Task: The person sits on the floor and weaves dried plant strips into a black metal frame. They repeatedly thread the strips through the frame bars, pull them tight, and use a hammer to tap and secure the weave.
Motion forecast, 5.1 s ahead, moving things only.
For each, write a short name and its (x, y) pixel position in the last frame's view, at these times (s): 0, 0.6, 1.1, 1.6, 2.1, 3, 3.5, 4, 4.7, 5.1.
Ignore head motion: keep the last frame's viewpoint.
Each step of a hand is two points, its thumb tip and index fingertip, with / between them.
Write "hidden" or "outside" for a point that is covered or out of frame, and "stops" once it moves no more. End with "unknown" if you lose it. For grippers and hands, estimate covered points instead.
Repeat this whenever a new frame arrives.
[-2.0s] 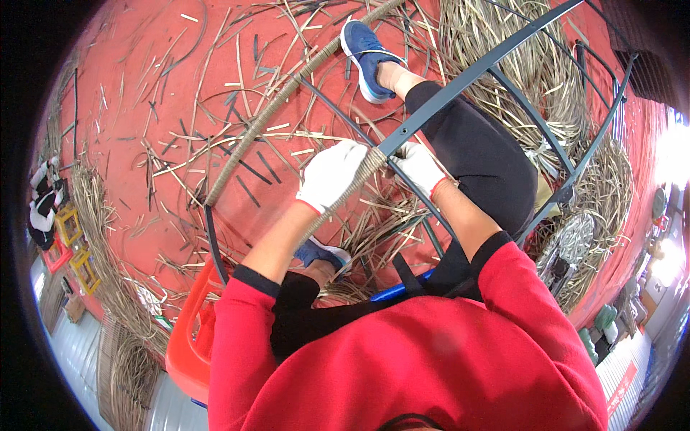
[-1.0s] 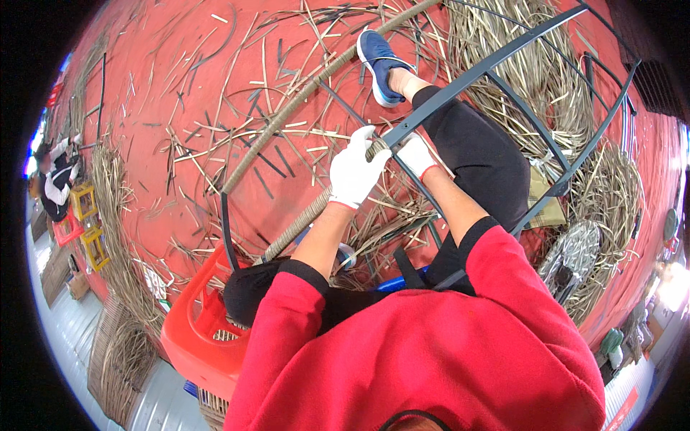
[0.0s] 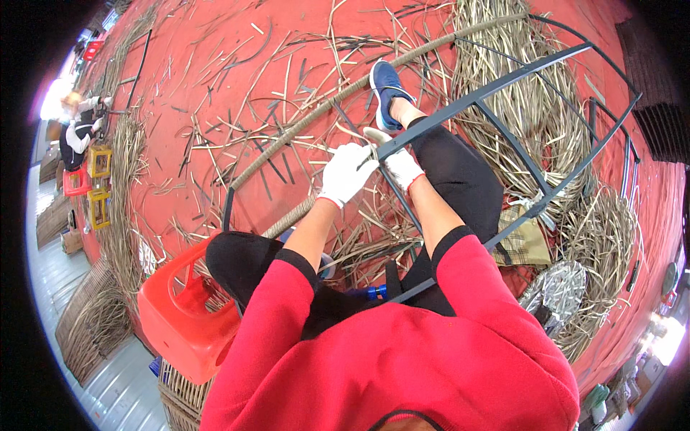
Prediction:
tan weaving strips: (370, 145) (373, 152) (378, 161) (384, 161) (393, 169) (378, 163) (380, 145) (382, 137) (418, 158) (408, 130)
left hand: (373, 165)/(370, 153) (378, 164)/(368, 155) (379, 165)/(368, 159) (383, 167)/(379, 152) (385, 165)/(377, 155) (383, 165)/(377, 156) (370, 142)/(373, 139) (384, 148)/(385, 146) (394, 155)/(393, 150) (391, 147)/(392, 146)
right hand: (373, 142)/(366, 133) (378, 149)/(372, 141) (380, 168)/(373, 164) (390, 172)/(387, 169) (400, 178)/(402, 180) (372, 147)/(372, 162) (349, 104)/(349, 118) (372, 118)/(384, 133) (449, 168)/(433, 158) (418, 112)/(419, 108)

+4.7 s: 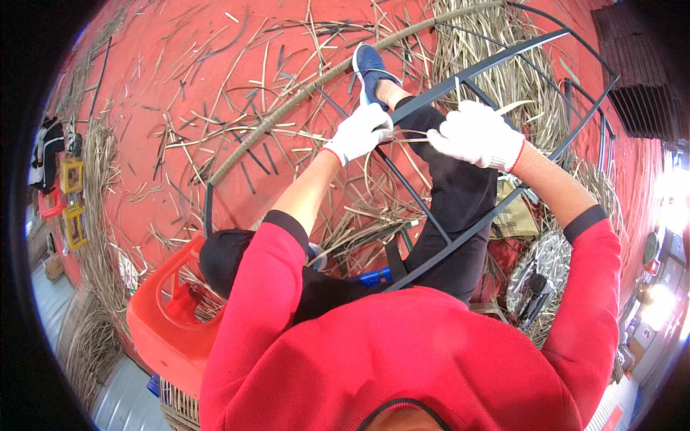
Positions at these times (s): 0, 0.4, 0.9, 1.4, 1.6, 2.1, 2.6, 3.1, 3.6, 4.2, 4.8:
tan weaving strips: (415, 136) (404, 109) (368, 83) (385, 83) (365, 76) (365, 83) (356, 99) (364, 110) (365, 106) (354, 101) (411, 91)
left hand: (388, 135)/(386, 130) (384, 127)/(384, 126) (373, 116)/(379, 115) (381, 116)/(385, 116) (375, 110)/(379, 114) (367, 107)/(372, 109) (366, 105)/(370, 108) (363, 104)/(370, 109) (366, 105)/(372, 110) (364, 107)/(371, 113) (397, 114)/(392, 117)
right hand: (450, 144)/(435, 135) (418, 91)/(418, 87) (400, 95)/(398, 85) (367, 140)/(376, 140) (371, 139)/(374, 142) (367, 137)/(366, 136) (360, 144)/(359, 137) (350, 147)/(354, 146) (372, 148)/(372, 136) (362, 144)/(360, 150) (391, 130)/(392, 143)

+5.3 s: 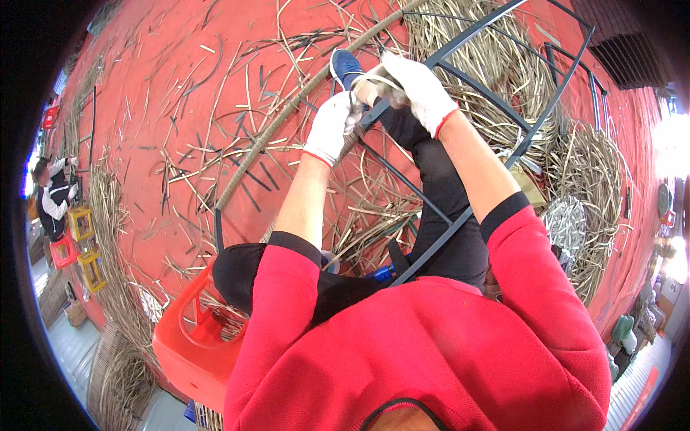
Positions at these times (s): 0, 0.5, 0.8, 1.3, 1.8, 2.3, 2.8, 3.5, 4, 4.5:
tan weaving strips: (372, 81) (372, 79) (378, 119) (360, 119) (383, 138) (390, 140) (396, 130) (407, 126) (373, 139) (367, 147)
left hand: (352, 96)/(356, 106) (361, 87)/(370, 97) (351, 83)/(361, 91) (358, 78)/(366, 86) (358, 129)/(345, 137) (356, 130)/(349, 137) stops
right hand: (384, 64)/(377, 87) (358, 137)/(366, 136) (368, 140)/(368, 137) (364, 132)/(364, 125) (382, 133)/(382, 138) (377, 151)/(384, 147) (364, 150)/(363, 144) (368, 144)/(373, 137) (363, 144)/(368, 134) (359, 141)/(355, 148)

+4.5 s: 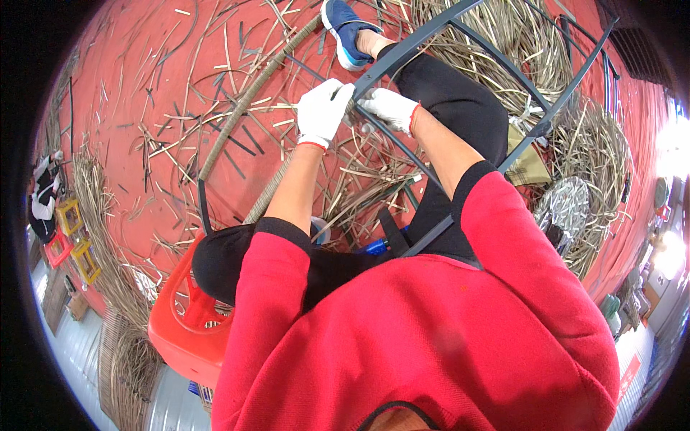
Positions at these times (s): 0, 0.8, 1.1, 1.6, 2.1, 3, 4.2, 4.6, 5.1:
tan weaving strips: (361, 108) (374, 99) (377, 130) (351, 108) (317, 71) (339, 56) (345, 62) (343, 80) (361, 92)
left hand: (353, 88)/(345, 94) (351, 90)/(347, 89) (360, 105)/(346, 99) (364, 116)/(344, 100) (344, 84)/(336, 87) (334, 67)/(339, 74) (345, 71)/(337, 78) (341, 75)/(330, 69) (363, 96)/(351, 90)
right hand: (353, 101)/(347, 109) (378, 98)/(382, 113) (382, 140)/(396, 144) (353, 95)/(360, 117) (264, 37)/(268, 56) (360, 95)/(362, 89) (352, 89)/(345, 90) (371, 103)/(369, 99) (361, 79)/(369, 97)

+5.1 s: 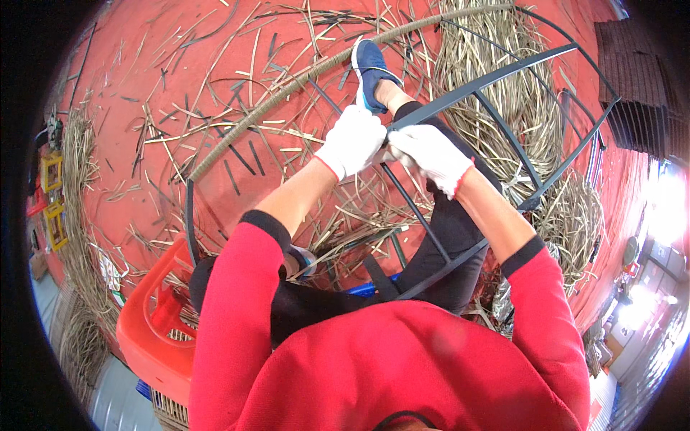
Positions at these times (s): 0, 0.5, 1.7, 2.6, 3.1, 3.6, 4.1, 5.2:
black metal frame: (431, 108) (429, 113) (431, 108) (437, 106) (436, 103) (446, 113) (434, 115) (397, 83)
tan weaving strips: (385, 145) (372, 115) (378, 132) (388, 144) (398, 146) (385, 102) (321, 110) (368, 144)
left hand: (384, 149)/(374, 140) (373, 120)/(360, 120) (379, 147)/(369, 134) (382, 149)/(388, 129) (388, 137)/(387, 131) (380, 122)/(361, 133) (339, 114)/(338, 125) (318, 133)/(313, 111)
right hand: (392, 136)/(394, 154) (403, 140)/(395, 143) (374, 136)/(368, 132) (394, 150)/(393, 158) (412, 161)/(405, 164) (483, 253)/(497, 227) (508, 216)/(536, 216) (402, 130)/(388, 146)

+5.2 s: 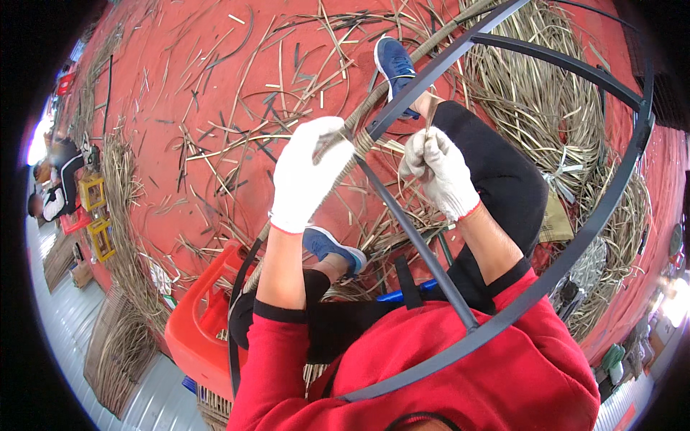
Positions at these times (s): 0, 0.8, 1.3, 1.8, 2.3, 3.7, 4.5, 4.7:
black metal frame: (418, 84) (416, 80) (417, 80) (420, 71) (420, 69) (400, 42) (417, 68) (418, 67)
tan weaving strips: (397, 151) (391, 151) (392, 152) (373, 111) (343, 106) (313, 95) (352, 102) (353, 99)
black staple gun: (568, 300) (568, 300) (568, 300) (568, 300) (568, 300) (568, 300) (587, 304) (615, 291)
left hand: (346, 145)/(338, 123) (372, 144)/(365, 119) (373, 148)/(367, 118) (371, 150)/(371, 122) (360, 123)/(358, 124) (315, 83)/(317, 85) (339, 84)/(342, 88) (342, 81)/(345, 83)
right hand: (429, 134)/(419, 150) (417, 154)/(407, 163) (418, 157)/(408, 164) (384, 125)/(376, 133) (391, 105)/(378, 98) (541, 288)/(556, 286) (590, 294)/(591, 294) (606, 288)/(618, 280)

